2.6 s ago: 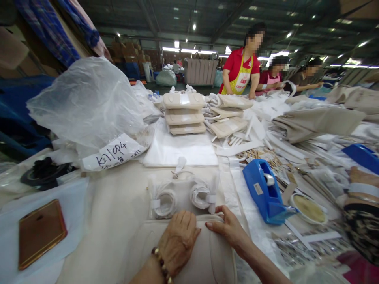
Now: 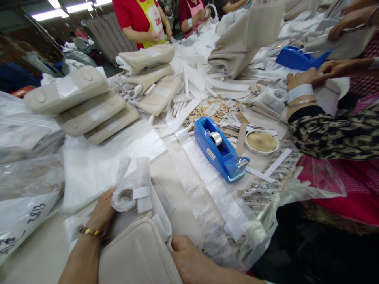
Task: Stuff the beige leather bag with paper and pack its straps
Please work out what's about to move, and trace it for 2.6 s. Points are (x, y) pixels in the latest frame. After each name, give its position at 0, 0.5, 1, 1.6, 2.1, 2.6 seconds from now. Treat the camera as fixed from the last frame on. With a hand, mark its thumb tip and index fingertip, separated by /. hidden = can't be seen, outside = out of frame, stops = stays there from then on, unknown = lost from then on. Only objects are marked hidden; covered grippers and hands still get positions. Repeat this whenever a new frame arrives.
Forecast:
beige leather bag with coiled straps: (137, 259) (149, 239) (157, 227) (156, 229) (156, 226) (143, 229)
translucent white paper strip: (191, 189) (191, 189) (191, 189) (186, 168) (184, 172) (185, 172)
right hand: (155, 258)/(156, 265) (193, 232)/(189, 228) (259, 142)/(257, 141) (175, 171)/(174, 163) (169, 172)/(171, 173) (159, 160)/(161, 158)

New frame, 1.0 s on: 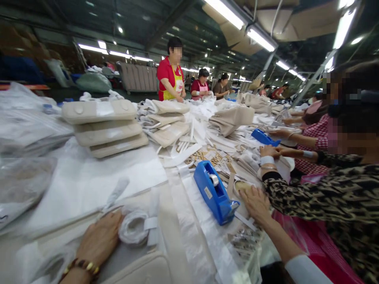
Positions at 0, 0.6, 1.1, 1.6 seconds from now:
beige leather bag with coiled straps: (137, 273) (140, 273) (142, 269) (124, 272)
translucent white paper strip: (176, 225) (176, 203) (170, 209) (171, 208)
left hand: (119, 224)/(126, 225) (119, 217)/(123, 222) stops
right hand: (244, 191)/(243, 190) (176, 203)/(176, 195) (170, 202)/(169, 204) (160, 188)/(161, 187)

